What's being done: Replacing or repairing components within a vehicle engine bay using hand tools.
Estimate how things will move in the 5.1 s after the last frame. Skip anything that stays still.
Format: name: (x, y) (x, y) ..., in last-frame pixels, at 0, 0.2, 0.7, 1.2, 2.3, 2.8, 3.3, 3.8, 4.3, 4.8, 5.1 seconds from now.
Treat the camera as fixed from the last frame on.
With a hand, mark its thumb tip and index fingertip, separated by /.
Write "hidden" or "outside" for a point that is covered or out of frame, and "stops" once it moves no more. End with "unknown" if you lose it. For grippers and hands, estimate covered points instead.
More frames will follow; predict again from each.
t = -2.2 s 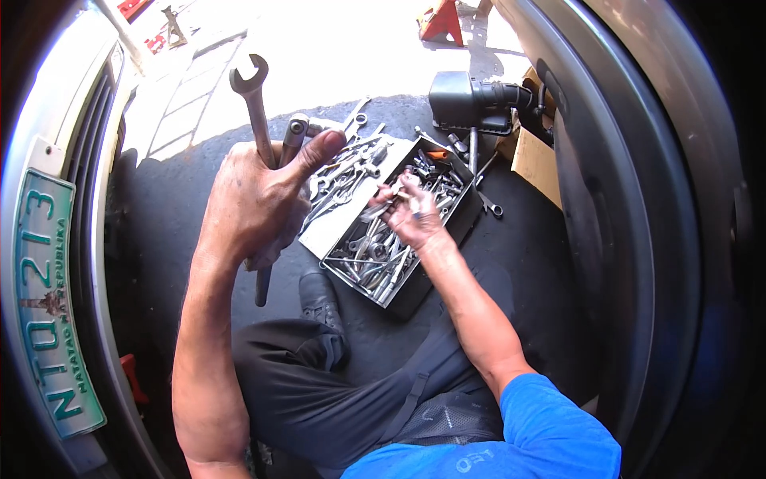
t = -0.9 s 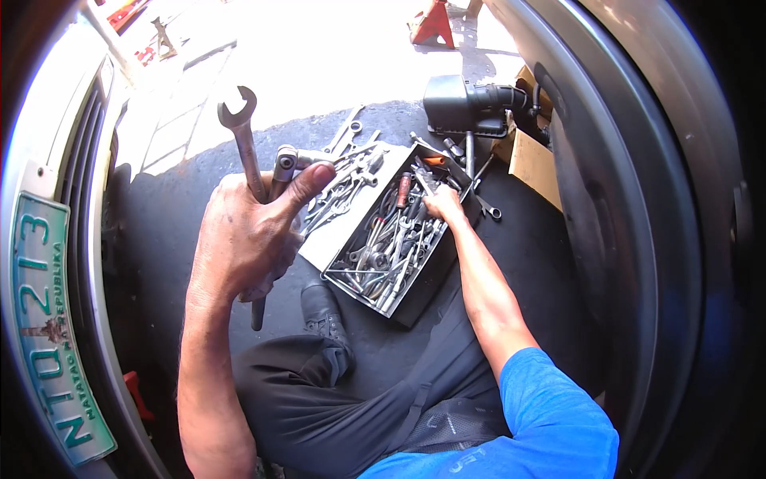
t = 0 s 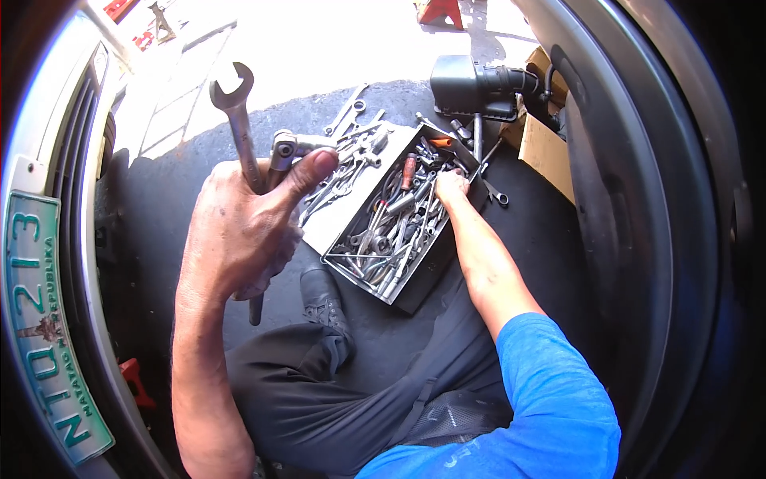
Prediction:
open-end wrench: (247, 153) (246, 158) (264, 154) (267, 148) (233, 175) (259, 140) (253, 129) hidden hidden hidden hidden
breaker bar with socket: (266, 228) (272, 226) (290, 226) (296, 229) (265, 251) (276, 222) (258, 210) (267, 203) outside hidden hidden
long metal pipe: (478, 141) (478, 141) (478, 141) (478, 141) (483, 183) (395, 172) (390, 182) (388, 219) (258, 323) hidden hidden
dirty white rag: (273, 263) (275, 259) (286, 264) (300, 245) (269, 270) (282, 248) (263, 224) (229, 226) outside hidden hidden
dark metal toolbox lid: (438, 254) (438, 254) (456, 247) (463, 224) (430, 218) (430, 218) (430, 218) (430, 218) hidden hidden hidden
left hand: (329, 156)/(306, 200) (329, 151)/(299, 192) (351, 153)/(302, 206) (344, 153)/(295, 205) (322, 167)/(281, 225) (331, 132)/(299, 189) (315, 121)/(276, 179) (299, 196)/(279, 189) outside unknown
right hand: (441, 179)/(448, 178) (450, 183)/(463, 164) (483, 208)/(481, 214) (423, 200)/(438, 192) (474, 194)/(474, 200) (374, 185)/(373, 188) (377, 194)/(375, 196) (396, 246)/(392, 250) (456, 247)/(448, 249) (99, 430)/(125, 339) unknown

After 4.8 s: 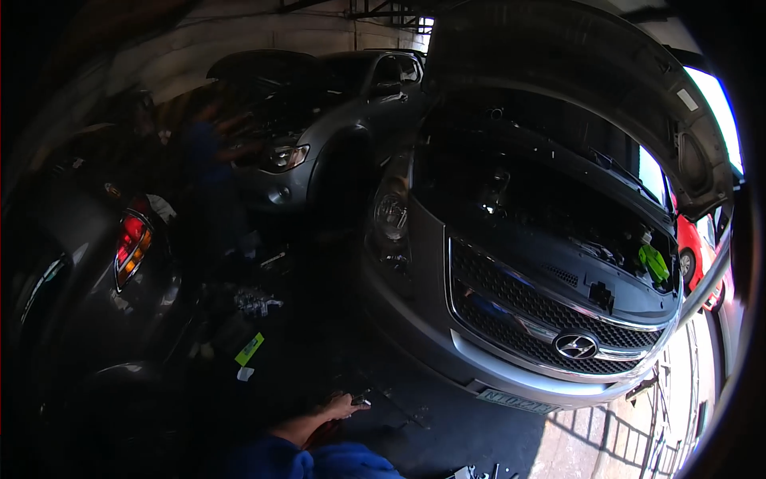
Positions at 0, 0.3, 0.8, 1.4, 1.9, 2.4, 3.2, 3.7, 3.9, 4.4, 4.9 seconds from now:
open-end wrench: hidden hidden hidden (390, 230) (470, 224) (473, 180) (600, 174) (577, 155) (575, 164) stops
breaker bar with socket: (347, 405) (301, 409) (331, 355) (386, 255) (477, 228) (483, 176) (587, 183) (592, 187) (593, 187) stops
long metal pipe: (498, 457) (515, 433) (538, 352) (555, 228) (587, 178) (592, 194) (604, 179) (608, 180) (603, 180) (598, 181) (593, 187)
dirty white rag: hidden hidden hidden (393, 246) (486, 221) (483, 180) (595, 157) (561, 127) (563, 129) (512, 154) (456, 183)
left hand: (370, 408)/(351, 408) (322, 403)/(303, 411) (307, 382)/(295, 384) (410, 236)/(402, 247) (499, 221)/(491, 233) (501, 181)/(489, 186) (609, 163)/(595, 173) (578, 150)/(569, 145) (572, 155)/(567, 151) (564, 147)/(556, 144) (463, 192)/(469, 190)
right hand: (492, 472)/(495, 469) (498, 447)/(498, 446) (514, 381)/(519, 380) (545, 250)/(545, 251) (574, 185)/(576, 189) (582, 199)/(585, 204) (579, 191)/(584, 188) (585, 191)/(586, 189) (585, 192)/(587, 190) (587, 193)/(591, 193) (589, 194)/(596, 195)

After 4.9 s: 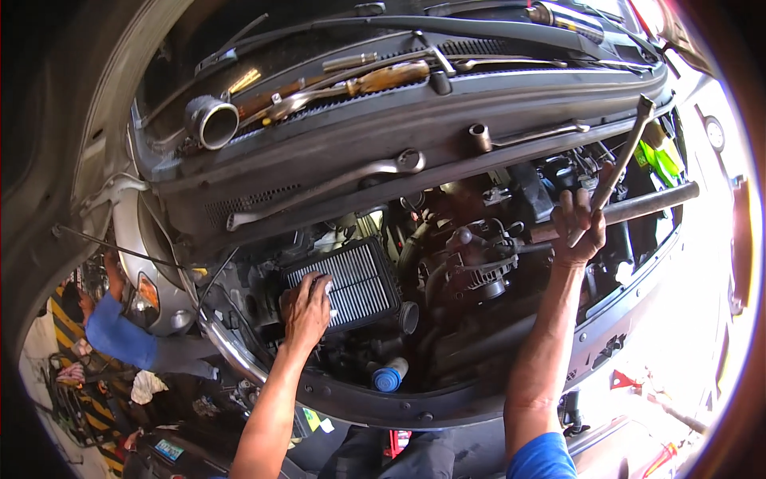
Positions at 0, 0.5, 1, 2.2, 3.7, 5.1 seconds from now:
breaker bar with socket: (615, 170) (600, 181) (537, 184) (532, 175) (263, 179) (239, 197)
long metal pipe: (616, 212) (600, 208) (564, 210) (572, 191) (252, 204) (239, 208)
dirty white rag: (305, 302) (316, 288) (318, 291) (252, 304) hidden (243, 318)
left hand: (326, 294)/(328, 277) (358, 259)/(354, 250) (419, 239)/(407, 239) (274, 316)/(266, 294) unknown
right hand: (601, 215)/(600, 162) (595, 204)/(599, 158) (563, 182)/(546, 170) (549, 167)/(544, 156) (319, 199)/(302, 170) (278, 197)/(264, 166)

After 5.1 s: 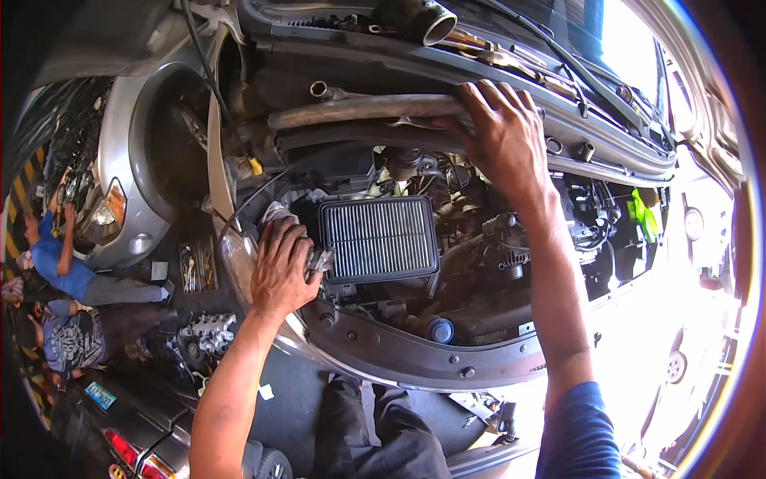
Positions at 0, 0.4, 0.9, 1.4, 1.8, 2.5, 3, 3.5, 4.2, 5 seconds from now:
long metal pipe: (395, 108) (393, 108) (392, 108) (392, 114) (424, 129) (576, 226) (626, 114) (616, 118) stops
dirty white rag: (291, 239) (293, 240) (290, 238) (292, 239) (292, 239) (291, 241) (298, 239) (292, 238) (288, 237) (502, 293)
left hand: (313, 266)/(309, 244) (312, 267)/(309, 244) (314, 266)/(308, 243) (312, 269)/(309, 244) (311, 268)/(309, 242) (305, 267)/(303, 243) (308, 265)/(305, 239) (311, 265)/(309, 239) (305, 262)/(303, 237) (503, 298)/(499, 273)
right hand: (452, 118)/(462, 86) (455, 125)/(457, 92) (459, 124)/(461, 92) (461, 129)/(470, 101) (504, 159)/(515, 130) (573, 273)/(591, 256) (642, 152)/(643, 129) (637, 149)/(648, 138) (573, 293)/(568, 289) (567, 302)/(570, 290)

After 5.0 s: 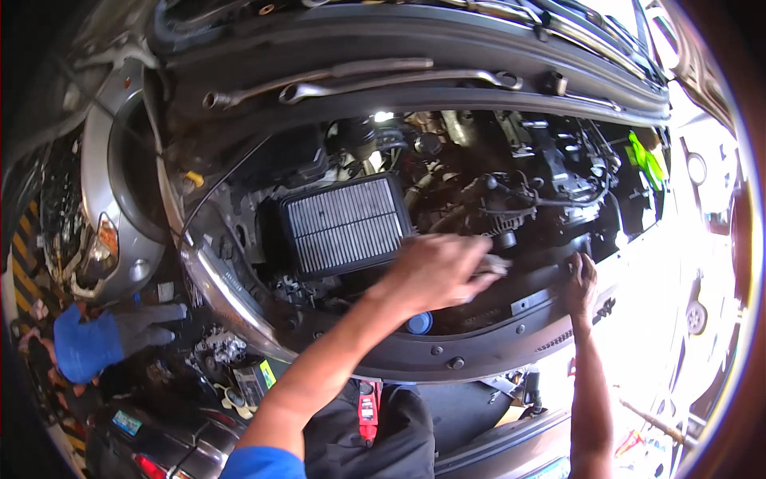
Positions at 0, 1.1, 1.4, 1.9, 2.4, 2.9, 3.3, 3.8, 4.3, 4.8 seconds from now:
dirty white rag: (479, 269) (468, 285) (471, 279) (484, 264) (413, 320) (423, 316) stops
left hand: (481, 275)/(473, 245) (493, 292)/(492, 286) (507, 296)/(502, 296) (507, 280)/(510, 257) (459, 342)/(457, 313) (468, 323)/(449, 312) (470, 323)/(451, 310) (469, 322)/(449, 314) stops
right hand: (568, 267)/(569, 253) (569, 263)/(571, 256) (578, 270)/(583, 254) (577, 268)/(582, 252) (567, 256)/(566, 263) (573, 235)/(575, 228) (512, 12)/(500, 9) (505, 16)/(496, 10) (497, 27)/(483, 18) (483, 15)/(479, 18)

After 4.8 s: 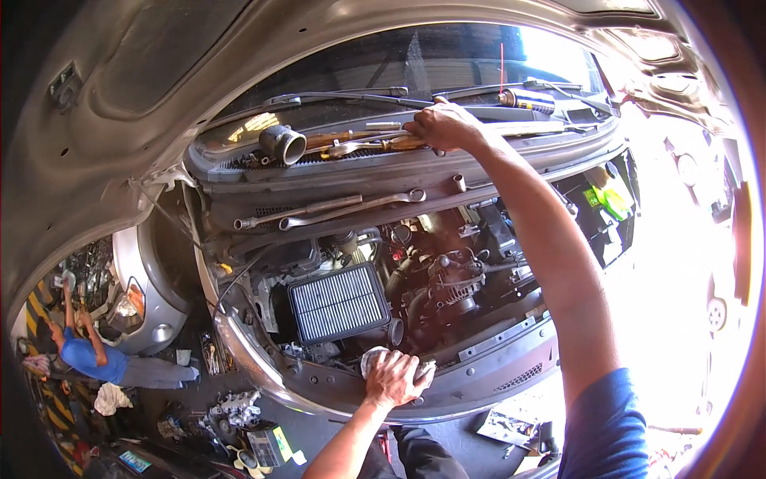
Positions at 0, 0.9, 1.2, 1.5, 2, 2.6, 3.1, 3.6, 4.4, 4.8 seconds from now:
dirty white rag: (393, 365) (389, 366) (394, 365) (394, 367) (395, 361) (398, 362) (275, 350) (281, 343) stops
long slim socket wrench: hidden hidden hidden hidden (515, 104) (454, 303) (380, 351) (363, 331) stops
left hand: (431, 368)/(415, 367) (425, 370)/(409, 368) (429, 369)/(413, 367) (430, 369)/(414, 367) (432, 368)/(416, 363) (431, 376)/(422, 360) (291, 361)/(279, 350) (296, 342)/(288, 335) stops
right hand: (413, 132)/(414, 132) (427, 147)/(414, 140) (430, 145)/(416, 136) (426, 138)/(415, 129) (504, 127)/(492, 115) (520, 333)/(518, 330) (415, 357)/(415, 358) (361, 333)/(370, 335) (358, 332)/(367, 333) (357, 336)/(356, 333)

